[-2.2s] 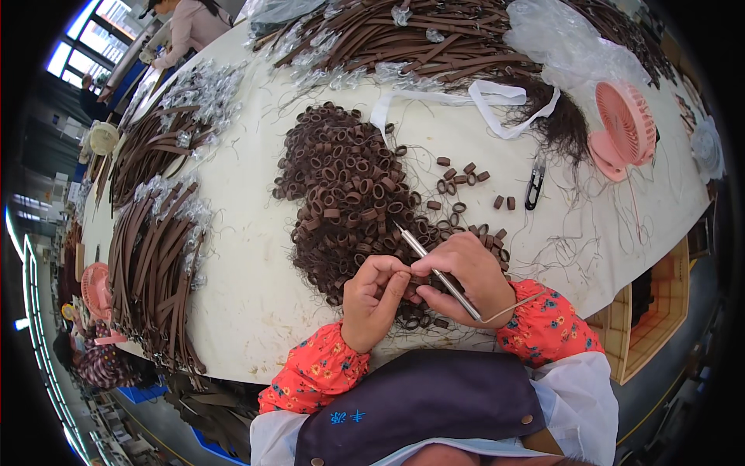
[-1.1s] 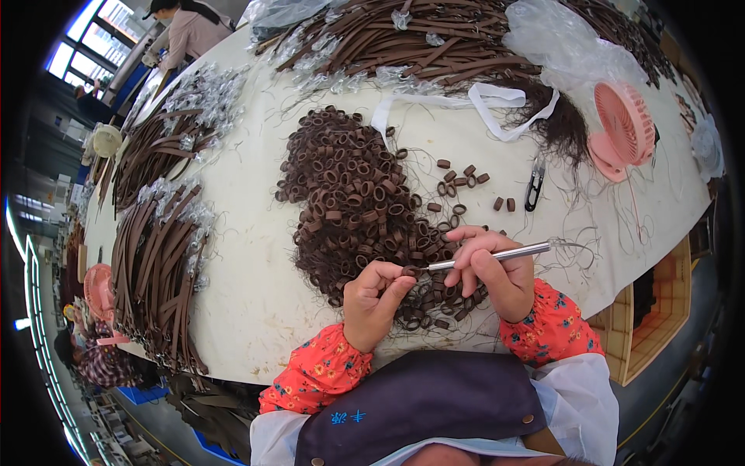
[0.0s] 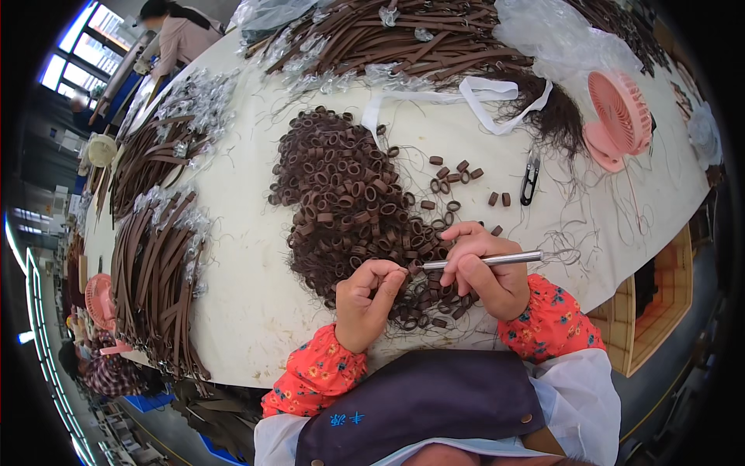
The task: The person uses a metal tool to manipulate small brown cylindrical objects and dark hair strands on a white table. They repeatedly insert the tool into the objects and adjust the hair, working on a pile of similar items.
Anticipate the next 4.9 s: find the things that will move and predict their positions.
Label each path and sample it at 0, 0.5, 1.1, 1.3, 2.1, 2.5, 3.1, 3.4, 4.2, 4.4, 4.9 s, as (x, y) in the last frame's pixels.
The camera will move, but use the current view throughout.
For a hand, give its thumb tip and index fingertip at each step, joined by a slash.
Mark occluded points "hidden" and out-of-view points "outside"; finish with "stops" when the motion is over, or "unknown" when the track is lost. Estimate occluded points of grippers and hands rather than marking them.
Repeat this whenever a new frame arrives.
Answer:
silver corded metal pen tool: (482, 261) (487, 251) (444, 277) (451, 271) (443, 282) (441, 281) (474, 256) (475, 255) (470, 268) (474, 261) (468, 267)
left hand: (396, 272)/(400, 272) (410, 294)/(405, 282) (405, 288)/(414, 272) (401, 279)/(398, 254) (404, 283)/(410, 273) (399, 278)/(402, 275) (396, 277)/(398, 273) (398, 282)/(398, 274) (390, 272)/(391, 269) stops
right hand: (465, 261)/(455, 269) (469, 248)/(458, 254) (429, 287)/(425, 271) (432, 277)/(432, 265) (430, 280)/(426, 276) (424, 282)/(423, 268) (458, 261)/(440, 273) (456, 261)/(442, 276) (444, 270)/(433, 264) (454, 267)/(437, 276) (446, 275)/(431, 281)

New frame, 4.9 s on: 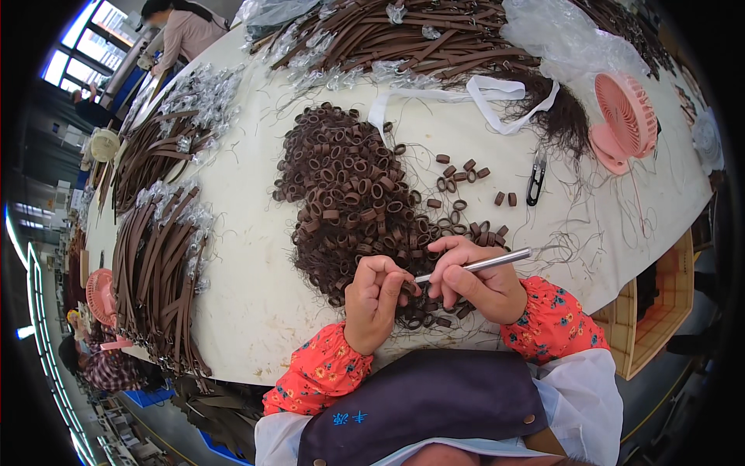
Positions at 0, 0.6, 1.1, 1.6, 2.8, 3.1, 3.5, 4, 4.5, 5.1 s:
silver corded metal pen tool: (474, 267) (442, 289) (458, 271) (457, 268) (457, 264) (474, 255) (484, 254) (479, 265) (501, 246) (451, 282)
small brown leather loop: (409, 285) (412, 283) (422, 278) (420, 276) (417, 274) (406, 266) (407, 267) (409, 268) hidden hidden
left hand: (397, 273)/(394, 269) (401, 273)/(402, 266) (411, 283)/(418, 272) (419, 288)/(418, 274) (411, 281)/(409, 269) (402, 273)/(400, 267) (401, 273)/(402, 266) (402, 274)/(405, 268) (413, 285)/(416, 277) (408, 281)/(417, 274)
right hand: (452, 274)/(437, 280) (428, 287)/(422, 272) (435, 281)/(434, 255) (431, 281)/(432, 255) (431, 282)/(428, 251) (453, 257)/(441, 241) (463, 257)/(448, 264) (455, 268)/(444, 270) (482, 243)/(463, 245) (431, 287)/(426, 269)

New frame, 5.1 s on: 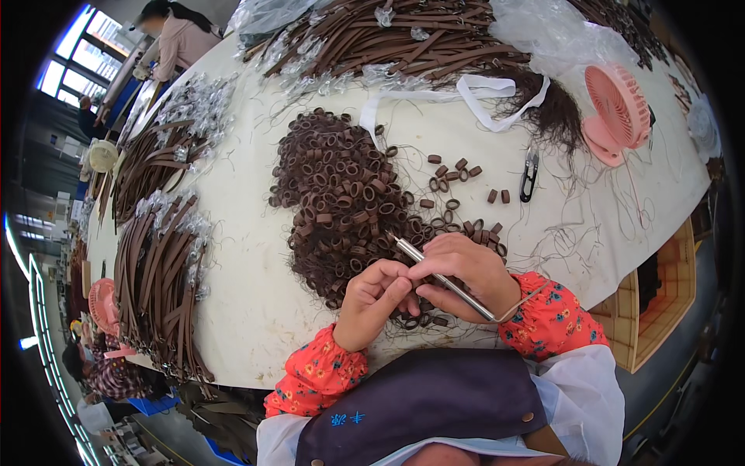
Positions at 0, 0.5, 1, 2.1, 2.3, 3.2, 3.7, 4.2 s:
silver corded metal pen tool: (445, 281) (448, 278) (447, 275) (443, 272) (444, 275) (456, 267) (473, 259) (437, 279)
left hand: (403, 282)/(411, 274) (406, 282)/(408, 276) (396, 276)/(398, 271) stops
right hand: (425, 287)/(419, 269) (429, 280)/(425, 263) (429, 279)/(425, 259) (430, 279)/(427, 259) (427, 282)/(422, 261) (438, 270)/(429, 258) (454, 263)/(436, 273) (424, 289)/(418, 268)

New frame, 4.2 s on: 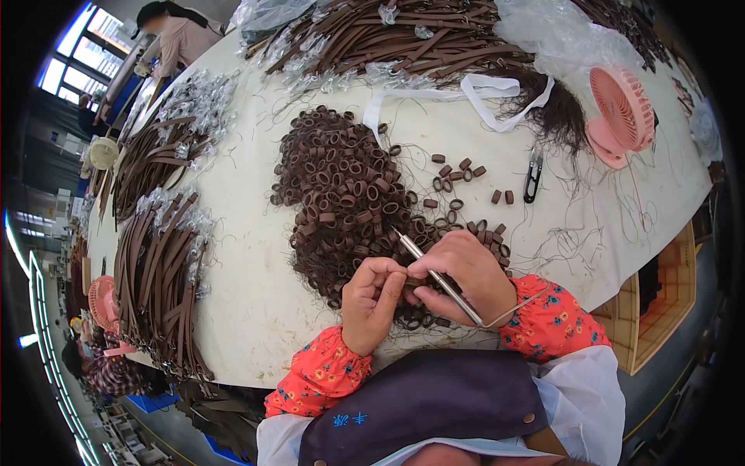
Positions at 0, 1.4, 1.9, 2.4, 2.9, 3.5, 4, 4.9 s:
silver corded metal pen tool: (440, 280) (479, 261) (494, 250) (449, 267) (459, 247) (457, 252) (446, 272) (446, 272)
left hand: (397, 274)/(401, 267) (402, 277)/(404, 272) (399, 276)/(403, 270) (402, 276)/(405, 272) (401, 280)/(401, 269) (401, 277)/(398, 263) (410, 284)/(401, 270) (406, 282)/(408, 271)
right hand: (427, 289)/(421, 269) (459, 265)/(446, 270) (476, 253)/(459, 259) (431, 281)/(427, 254) (446, 249)/(443, 230) (443, 253)/(439, 238) (431, 285)/(425, 264) (431, 278)/(424, 262)

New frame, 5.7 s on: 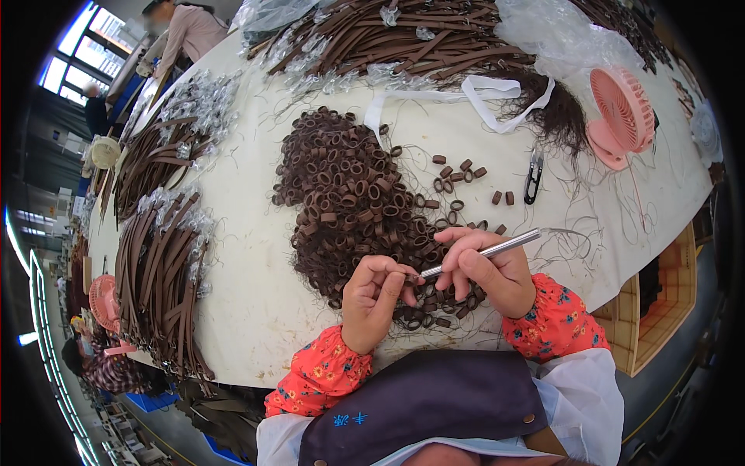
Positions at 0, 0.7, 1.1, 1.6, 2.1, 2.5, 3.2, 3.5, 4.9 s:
silver corded metal pen tool: (482, 254) (480, 254) (443, 274) (447, 278) (479, 252) (475, 255) (457, 268) (451, 256) (471, 260)
small brown leather loop: (412, 280) (412, 281) (416, 279) (419, 279) (411, 278) (412, 281) (414, 279) (420, 270) (398, 265)
left hand: (397, 273)/(400, 268) (398, 276)/(400, 269) (399, 276)/(403, 266) (406, 278)/(410, 269) (397, 272)/(400, 267) (397, 272)/(400, 267) (398, 272)/(401, 264) (398, 271)/(392, 254) (384, 263)/(389, 262)
right hand: (469, 258)/(449, 269) (465, 258)/(446, 268) (430, 284)/(425, 263) (434, 280)/(427, 268) (461, 256)/(446, 261) (460, 259)/(445, 271) (435, 281)/(434, 265) (429, 279)/(427, 248) (455, 265)/(441, 266)

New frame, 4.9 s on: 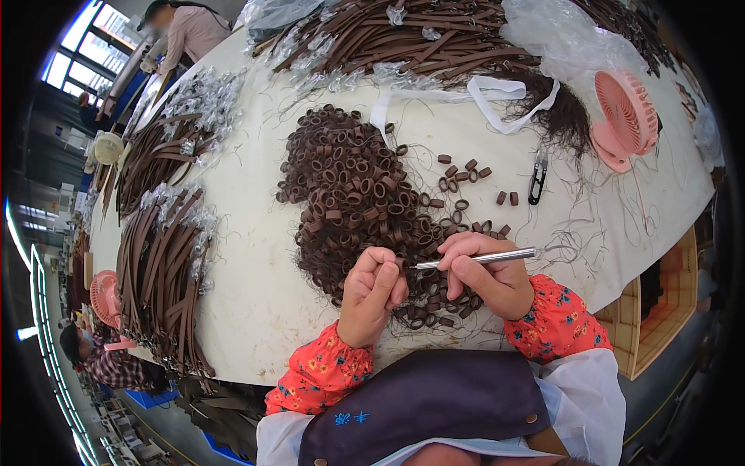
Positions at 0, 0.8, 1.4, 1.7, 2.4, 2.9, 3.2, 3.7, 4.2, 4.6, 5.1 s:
silver corded metal pen tool: (476, 259) (472, 249) (453, 275) (451, 269) (482, 254) (498, 241) (497, 242) (479, 253) (450, 264) (448, 273) (455, 258)
small brown leather loop: (403, 263) (408, 269) (418, 277) (420, 280) (408, 267) hidden hidden hidden hidden hidden hidden
left hand: (389, 262)/(394, 260) (400, 270)/(400, 267) (415, 285)/(420, 269) (410, 282)/(413, 277) (402, 270)/(403, 265) (399, 269)/(404, 261) (418, 292)/(422, 283) (411, 283)/(409, 277) (416, 285)/(415, 278) (417, 284)/(414, 262) (410, 279)/(413, 271)
right hand: (461, 264)/(446, 265) (451, 263)/(444, 247) (433, 289)/(431, 267) (436, 288)/(429, 261) (470, 256)/(455, 264) (490, 239)/(468, 243) (488, 235)/(468, 243) (464, 256)/(451, 249) (431, 284)/(432, 256) (434, 283)/(432, 264) (437, 273)/(435, 253)

